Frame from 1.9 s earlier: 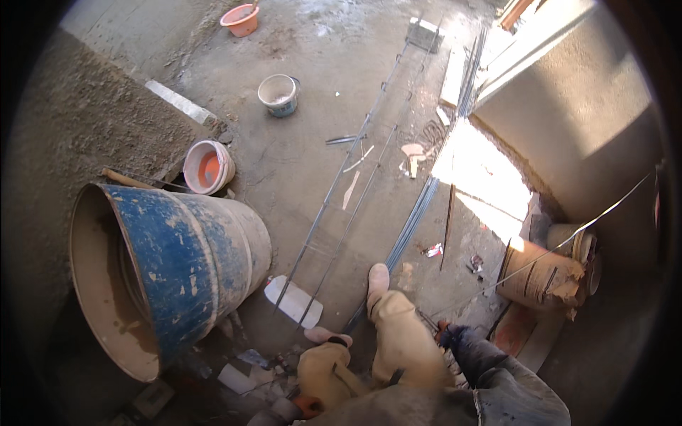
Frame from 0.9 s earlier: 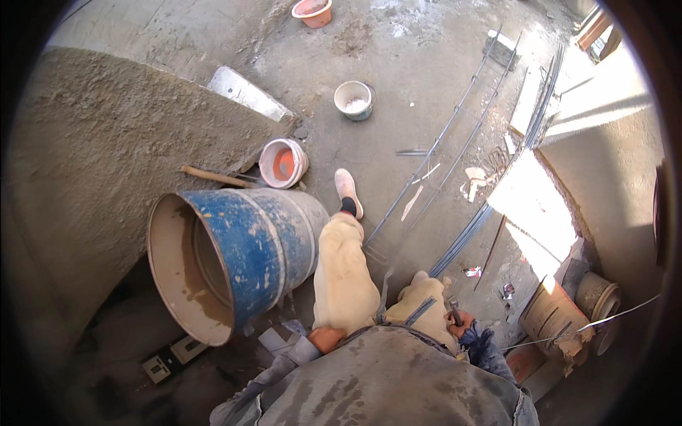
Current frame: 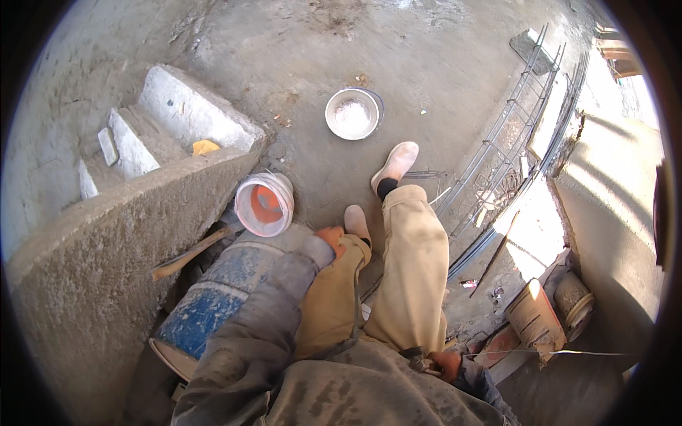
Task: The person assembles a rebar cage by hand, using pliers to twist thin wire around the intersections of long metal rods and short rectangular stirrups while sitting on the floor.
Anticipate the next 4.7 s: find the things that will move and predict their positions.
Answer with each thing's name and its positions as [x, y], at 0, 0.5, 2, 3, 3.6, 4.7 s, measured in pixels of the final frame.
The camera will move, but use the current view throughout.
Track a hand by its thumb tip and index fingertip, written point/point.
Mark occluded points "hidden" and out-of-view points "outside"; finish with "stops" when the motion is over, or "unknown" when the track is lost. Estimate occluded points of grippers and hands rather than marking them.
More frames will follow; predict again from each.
small blue and white bucket: [353, 113] [353, 113] [408, 80] [426, 64] [441, 42] [467, 53]
steel tying pliers: [423, 362] [413, 283] [344, 173] [268, 245] [386, 63] [539, 90]
thin tie wire: [554, 351] [562, 314] [331, 203] [331, 203] hidden hidden
left hand: [343, 246]/[342, 237] [382, 140]/[386, 132] [402, 52]/[416, 64] [441, 37]/[449, 48] [442, 19]/[452, 30] [541, 19]/[532, 31]
right hand: [425, 376]/[424, 363] [419, 301]/[413, 294] [346, 169]/[344, 173] [278, 248]/[273, 249] [388, 56]/[383, 59] [536, 93]/[539, 103]

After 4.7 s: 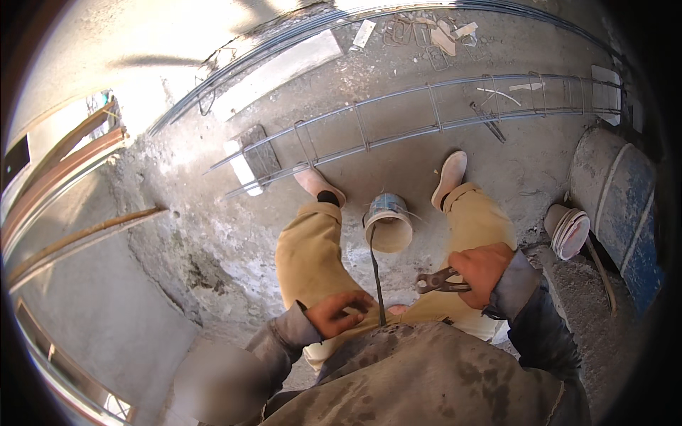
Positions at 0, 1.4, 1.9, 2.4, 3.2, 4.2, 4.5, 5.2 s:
thin tie wire: hidden [439, 126] [456, 158] [303, 179] [359, 159] [381, 195] stops
left hand: [358, 325]/[366, 300] [294, 202]/[293, 205] [285, 205]/[283, 209] [229, 200]/[204, 200] [345, 197]/[313, 156] [342, 196]/[344, 183] [340, 191]/[340, 180] [347, 187]/[352, 175]
right hand: [461, 291]/[462, 275] [520, 152]/[522, 144] [458, 182]/[440, 160] [361, 149]/[345, 140] [347, 183]/[343, 175] [352, 195]/[346, 193] [353, 192]/[345, 185] [357, 189]/[347, 179]

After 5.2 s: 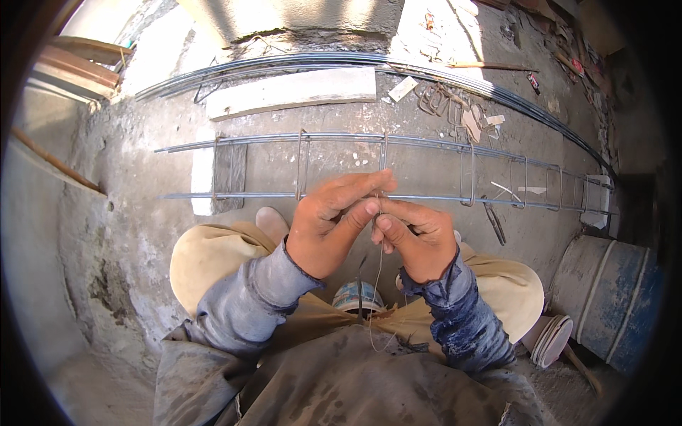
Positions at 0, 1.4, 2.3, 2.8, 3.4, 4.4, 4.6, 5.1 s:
thin tie wire: [379, 266] [257, 260] [267, 259] [258, 244] [247, 257] [300, 263] [312, 253] [307, 198]
left hand: [375, 205]/[390, 186] [196, 136]/[212, 123] [205, 133]/[222, 122] [181, 147]/[197, 135] [189, 160]/[203, 152] [294, 191]/[297, 192] [301, 200]/[301, 198] [295, 183]/[287, 188]
right hand: [382, 221]/[368, 202] [313, 314]/[307, 293] [308, 315]/[311, 295] [302, 290]/[312, 289] [294, 274]/[287, 269] [292, 221]/[280, 215] [307, 225]/[300, 216] [314, 199]/[311, 193]

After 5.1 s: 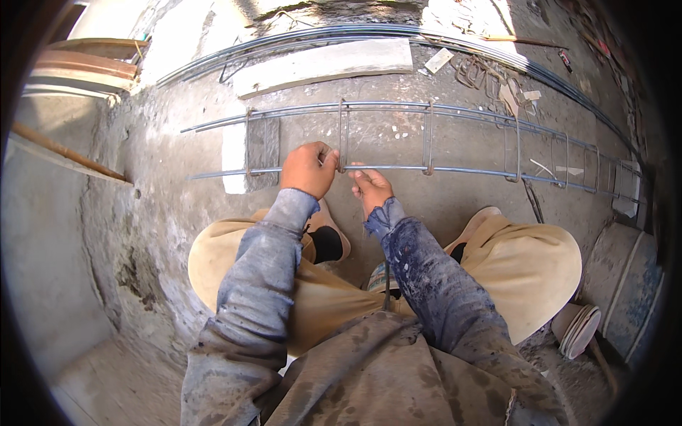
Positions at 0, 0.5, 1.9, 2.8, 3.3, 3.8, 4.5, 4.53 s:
thin tie wire: [350, 170] [343, 171] [338, 170] [336, 175] [331, 181] [329, 173] stops
left hand: [338, 154]/[329, 160] [344, 156]/[328, 166] [332, 165]/[328, 174] [333, 171]/[334, 185] [331, 187]/[323, 197] [322, 180]/[321, 176] [320, 173]/[310, 178] [318, 171]/[308, 178]
right hand: [357, 173]/[352, 166] [346, 174]/[340, 168] [347, 176]/[345, 160] [335, 181]/[342, 157] [333, 177]/[339, 159] [332, 175]/[338, 168] [326, 175]/[336, 171] [326, 175]/[335, 172]

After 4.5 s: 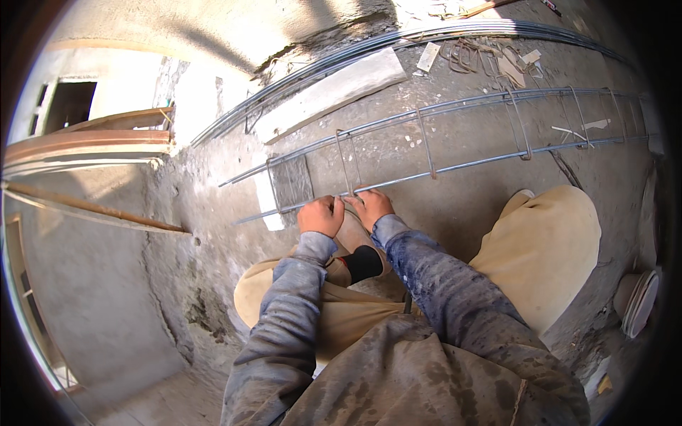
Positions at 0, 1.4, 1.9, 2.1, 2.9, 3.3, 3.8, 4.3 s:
thin tie wire: [345, 198] [354, 199] [350, 195] [351, 183] [360, 185] [362, 189] [362, 191] [350, 192]
left hand: [338, 198]/[332, 206] [350, 196]/[349, 192] [355, 195]/[350, 189] [358, 186]/[351, 180] [352, 180]/[350, 183] [349, 184]/[353, 183] [352, 200]/[356, 215] [359, 195]/[341, 198]
right hand: [347, 200]/[357, 194] [363, 199]/[361, 194] [360, 190]/[360, 190] [352, 175]/[348, 169] [365, 182]/[361, 191] [367, 187]/[368, 194] [384, 174]/[381, 153] [550, 236]/[556, 227]

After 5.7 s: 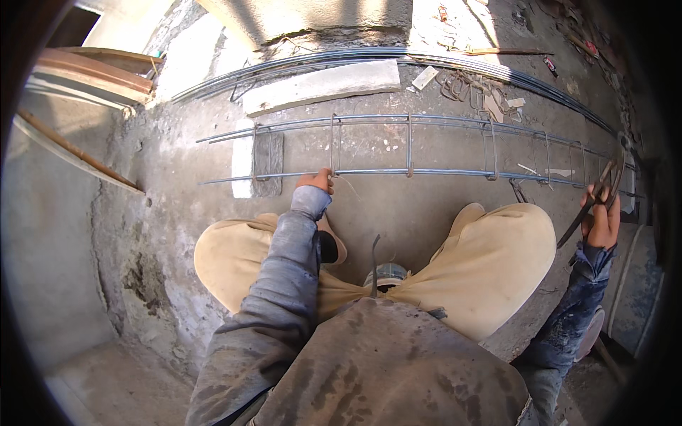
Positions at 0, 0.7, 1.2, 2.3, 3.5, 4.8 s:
steel tying pliers: [597, 197] [339, 223] [340, 217] [334, 218] hidden [337, 224]
thin tie wire: [341, 180] [330, 184] [322, 200] [327, 187] [327, 179] [330, 180]
left hand: [327, 168]/[330, 181] [327, 184]/[327, 191] [312, 195]/[312, 197] [316, 208]/[309, 216] [345, 192]/[327, 196] [343, 185]/[339, 197]
right hand: [600, 203]/[597, 189] [337, 235]/[336, 222] [342, 223]/[343, 214] [335, 222]/[322, 207] [315, 241]/[332, 217] [323, 243]/[327, 244]

